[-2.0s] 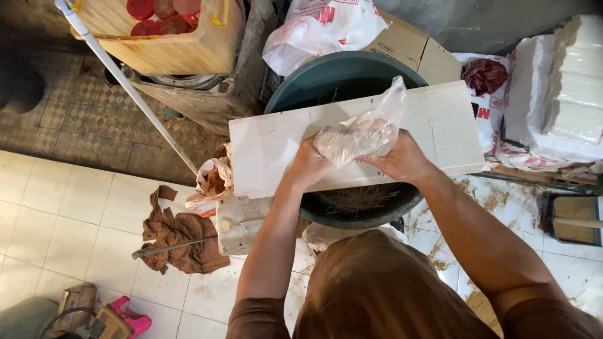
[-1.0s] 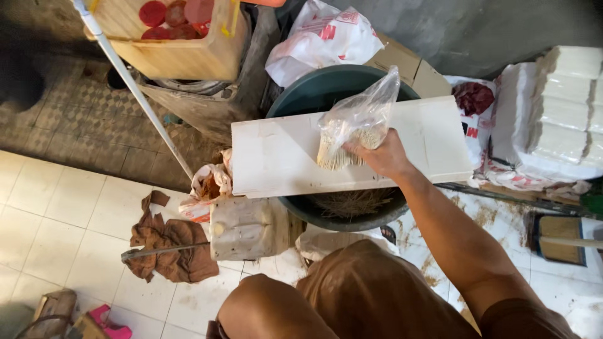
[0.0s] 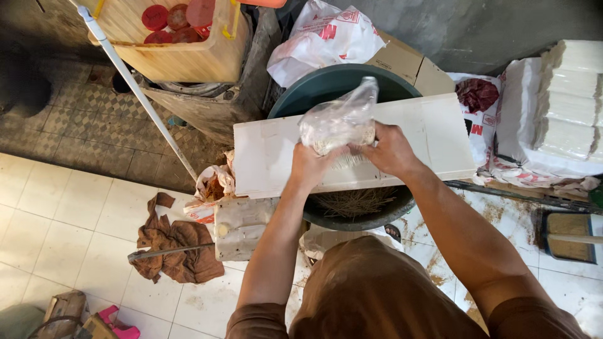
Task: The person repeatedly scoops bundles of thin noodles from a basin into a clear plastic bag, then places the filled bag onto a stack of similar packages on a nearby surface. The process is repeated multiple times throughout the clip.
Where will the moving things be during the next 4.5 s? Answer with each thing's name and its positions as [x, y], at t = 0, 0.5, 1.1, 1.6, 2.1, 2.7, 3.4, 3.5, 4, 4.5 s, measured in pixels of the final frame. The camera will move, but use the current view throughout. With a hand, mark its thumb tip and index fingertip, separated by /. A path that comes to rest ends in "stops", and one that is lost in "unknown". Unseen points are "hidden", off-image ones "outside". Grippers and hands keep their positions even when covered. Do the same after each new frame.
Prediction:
left hand: [347, 152]/[334, 133] [352, 158]/[338, 127] [345, 150]/[330, 130] [351, 148]/[329, 122] [345, 148]/[336, 129] [349, 154]/[329, 120] [341, 149]/[325, 130] [338, 147]/[326, 127] [339, 154]/[322, 131] [333, 157]/[320, 139]
right hand: [350, 148]/[358, 128] [347, 150]/[354, 130] [350, 143]/[353, 123] [346, 153]/[349, 130] [347, 149]/[354, 126] [348, 144]/[353, 122] [342, 148]/[347, 126] [344, 149]/[348, 121] [338, 147]/[341, 126] [339, 153]/[337, 129]

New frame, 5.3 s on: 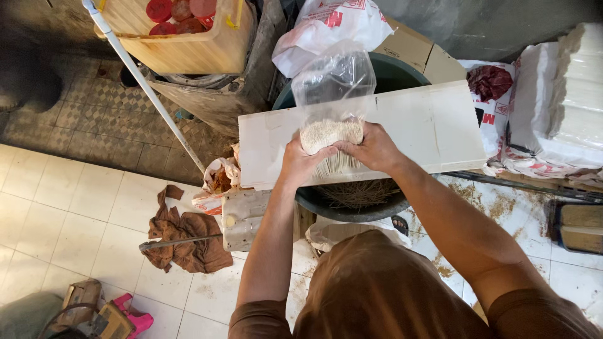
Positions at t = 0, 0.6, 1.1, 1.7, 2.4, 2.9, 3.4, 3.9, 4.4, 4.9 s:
clear plastic bag of thin noodles: [332, 132] [382, 203] [414, 161] [355, 143] [340, 132] [333, 133] [333, 142] [339, 133] [350, 204] [357, 179]
left hand: [336, 149]/[322, 130] [370, 202]/[365, 176] [406, 160]/[402, 142] [362, 167]/[344, 137] [347, 145]/[327, 123] [342, 155]/[322, 129] [340, 165]/[322, 137] [344, 147]/[327, 126] [338, 183]/[341, 172] [366, 192]/[354, 168]
right hand: [337, 144]/[339, 129] [383, 175]/[377, 159] [401, 148]/[402, 133] [370, 155]/[373, 135] [341, 155]/[344, 124] [339, 148]/[341, 129] [343, 161]/[341, 132] [344, 147]/[346, 129] [368, 180]/[368, 178] [365, 185]/[370, 160]

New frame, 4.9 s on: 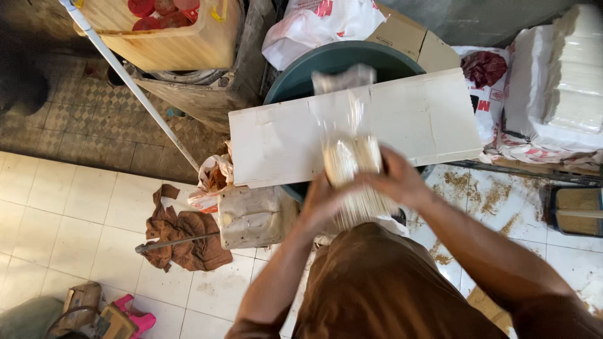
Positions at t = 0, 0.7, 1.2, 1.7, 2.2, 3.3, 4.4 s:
clear plastic bag of thin noodles: [352, 169] [331, 115] [332, 118] [342, 122] [333, 118] [335, 125] [325, 132]
left hand: [362, 182]/[348, 159] [335, 130]/[318, 113] [336, 134]/[320, 115] [341, 142]/[330, 120] [343, 137]/[325, 115] [340, 144]/[320, 113] [327, 153]/[323, 140]
right hand: [360, 175]/[364, 151] [336, 124]/[339, 100] [337, 129]/[337, 110] [343, 135]/[350, 114] [345, 131]/[353, 125] [347, 135]/[347, 119] [341, 144]/[337, 124]

